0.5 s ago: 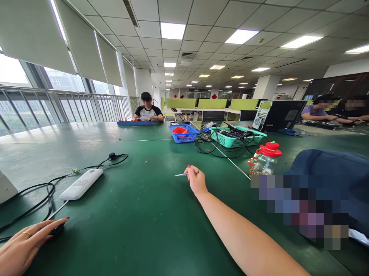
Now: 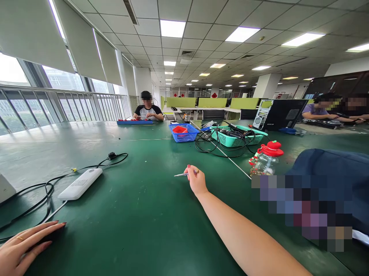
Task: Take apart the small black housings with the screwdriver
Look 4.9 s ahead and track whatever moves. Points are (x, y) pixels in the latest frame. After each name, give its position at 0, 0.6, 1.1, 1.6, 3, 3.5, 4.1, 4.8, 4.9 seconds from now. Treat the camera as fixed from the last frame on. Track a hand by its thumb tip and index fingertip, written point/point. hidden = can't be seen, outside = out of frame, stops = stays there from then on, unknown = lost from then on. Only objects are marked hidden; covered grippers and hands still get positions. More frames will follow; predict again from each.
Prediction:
screwdriver with clear handle: (187, 174) (182, 179) (181, 183) (172, 193) (171, 202) (180, 183) (184, 174) stops
small black square housing: hidden (130, 201) (167, 186) stops
right hand: (188, 165)/(186, 176) (181, 172)/(181, 183) (179, 177)/(179, 188) (169, 192)/(170, 197) (167, 197)/(169, 201) (177, 178)/(178, 186) (184, 165)/(188, 174) stops

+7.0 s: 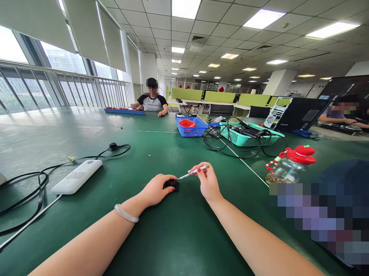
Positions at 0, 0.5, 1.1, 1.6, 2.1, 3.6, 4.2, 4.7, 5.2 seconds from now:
screwdriver with clear handle: (193, 172) (192, 173) (193, 173) (193, 175) (184, 190) (190, 178) (182, 186) (188, 178) (194, 175)
right hand: (198, 166)/(199, 167) (196, 170)/(195, 170) (197, 171)/(195, 171) (197, 174)/(195, 173) (183, 192)/(180, 192) (191, 175)/(189, 175) (181, 187)/(178, 189) (190, 176)/(189, 177) (197, 169)/(197, 171)

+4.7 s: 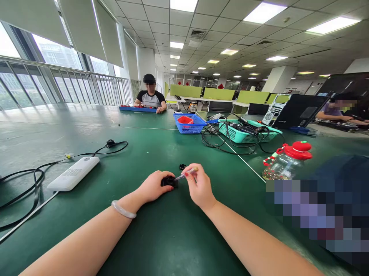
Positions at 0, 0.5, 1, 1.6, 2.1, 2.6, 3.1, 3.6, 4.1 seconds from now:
screwdriver with clear handle: (186, 174) (192, 171) (177, 186) (181, 176) (181, 176) (182, 175) (183, 176) (185, 174) (201, 162)
left hand: (172, 187)/(175, 178) (172, 187)/(175, 178) (173, 186)/(175, 178) (173, 188)/(176, 178) (173, 186)/(176, 177) (174, 187)/(176, 177) (173, 187)/(176, 177) (174, 182)/(177, 172) (163, 173)/(170, 170)
right hand: (187, 172)/(186, 173) (195, 165)/(195, 167) (179, 184)/(175, 184) (186, 175)/(181, 164) (177, 189)/(165, 186) (184, 174)/(182, 168) (186, 176)/(181, 169) (187, 170)/(187, 164) (207, 157)/(212, 157)

